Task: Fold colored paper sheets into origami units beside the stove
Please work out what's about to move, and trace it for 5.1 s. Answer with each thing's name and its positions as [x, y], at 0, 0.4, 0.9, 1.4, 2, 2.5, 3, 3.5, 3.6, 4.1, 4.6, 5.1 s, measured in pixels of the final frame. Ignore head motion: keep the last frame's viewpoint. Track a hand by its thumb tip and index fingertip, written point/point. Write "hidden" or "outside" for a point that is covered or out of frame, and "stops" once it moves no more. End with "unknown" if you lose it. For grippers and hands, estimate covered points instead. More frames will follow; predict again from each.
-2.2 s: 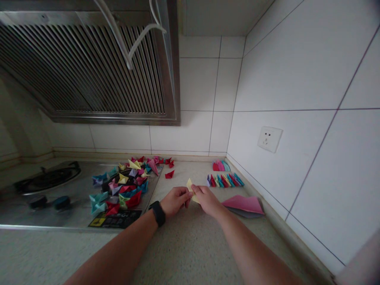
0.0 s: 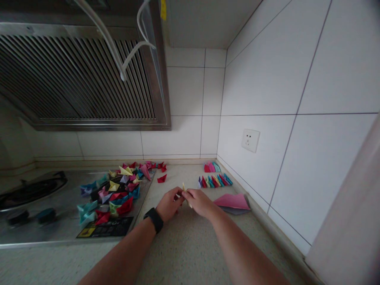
small yellow origami unit: [184, 191] [184, 191] [183, 193] [184, 195] [184, 197] [184, 195] [184, 194] [183, 194] [183, 194] [183, 195] stops

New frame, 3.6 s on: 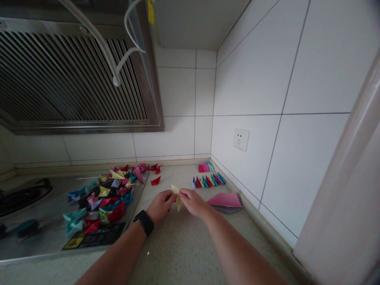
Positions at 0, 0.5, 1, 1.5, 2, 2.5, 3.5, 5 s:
small yellow origami unit: [177, 196] [176, 196] [175, 200] [175, 199] [181, 201] [177, 215] [177, 213] [176, 200]
left hand: [177, 194]/[175, 202] [177, 194]/[174, 202] [176, 193]/[175, 202] [176, 194]/[175, 202] [176, 193]/[176, 199] [175, 211]/[174, 212] [170, 214]/[174, 212] [173, 202]/[174, 202]
right hand: [179, 194]/[182, 201] [178, 195]/[179, 202] [177, 197]/[179, 203] [177, 197]/[179, 204] [179, 196]/[180, 200] [181, 211]/[182, 210] [185, 212]/[183, 211] [181, 201]/[180, 201]

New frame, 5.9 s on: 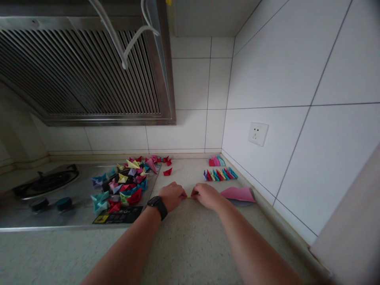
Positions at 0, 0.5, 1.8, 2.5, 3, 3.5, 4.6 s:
small yellow origami unit: [189, 197] [190, 198] [190, 199] [189, 197] [187, 192] [184, 188] [201, 176]
left hand: [185, 197]/[186, 199] [187, 198]/[189, 199] [187, 199]/[187, 191] [187, 197]/[186, 196] [183, 192]/[184, 191] [178, 184]/[178, 177] [182, 191]/[185, 191]
right hand: [195, 197]/[193, 198] [195, 196]/[193, 197] [195, 198]/[195, 197] [192, 198]/[193, 197] [193, 193]/[192, 191] [192, 197]/[189, 196] [199, 187]/[200, 183]

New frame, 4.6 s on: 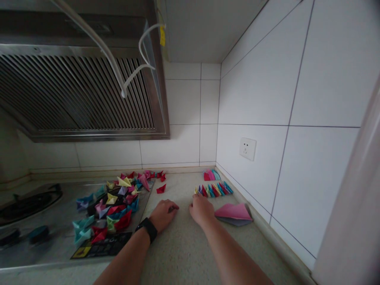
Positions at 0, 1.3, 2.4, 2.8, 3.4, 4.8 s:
left hand: [176, 211]/[179, 209] [178, 214]/[181, 208] [168, 250]/[168, 231] outside/[163, 258] outside [130, 186]/[129, 186]
right hand: [193, 205]/[195, 200] [179, 223]/[178, 224] [188, 253]/[182, 242] [205, 281]/[195, 267] [202, 250]/[203, 252] [183, 217]/[183, 219]

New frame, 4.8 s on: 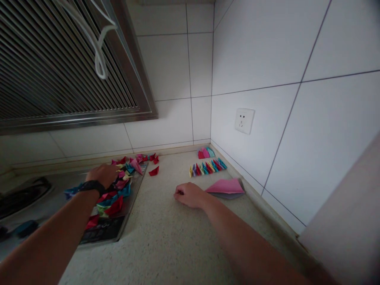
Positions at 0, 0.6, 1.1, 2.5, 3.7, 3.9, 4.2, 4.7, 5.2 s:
large yellow folded paper: hidden [156, 158] [177, 173] [180, 172] [178, 170] [178, 170] [178, 171] stops
left hand: [120, 172]/[119, 171] [145, 158]/[143, 154] [163, 177]/[161, 172] [178, 187]/[179, 183] [174, 185]/[175, 181] [175, 185]/[176, 182] [176, 187]/[177, 184] [178, 189]/[179, 187] [179, 191]/[178, 188]
right hand: [176, 196]/[177, 197] [180, 182]/[180, 184] [196, 166]/[194, 168] [184, 182]/[184, 177] [187, 178]/[187, 174] [187, 178]/[187, 174] [187, 178]/[187, 175] [184, 183]/[184, 182] [183, 183]/[184, 181]

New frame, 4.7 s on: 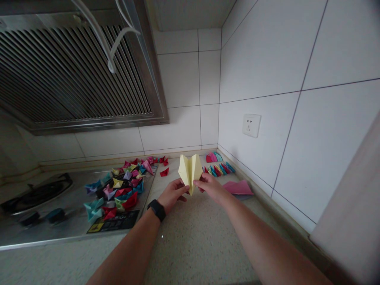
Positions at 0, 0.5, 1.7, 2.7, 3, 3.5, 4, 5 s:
large yellow folded paper: [190, 171] [192, 171] [192, 169] [182, 178] [184, 177] [186, 175] [188, 175] [191, 178]
left hand: [189, 187]/[189, 186] [190, 189]/[188, 187] [189, 187]/[187, 186] [185, 182]/[186, 177] [187, 185]/[187, 178] [187, 185]/[187, 180] [188, 186]/[188, 182] [188, 187]/[189, 185]
right hand: [195, 182]/[194, 182] [194, 182]/[194, 181] [193, 185]/[191, 176] [191, 196]/[186, 182] [191, 197]/[186, 183] [192, 194]/[186, 183] [195, 190]/[188, 182] [205, 176]/[196, 171]

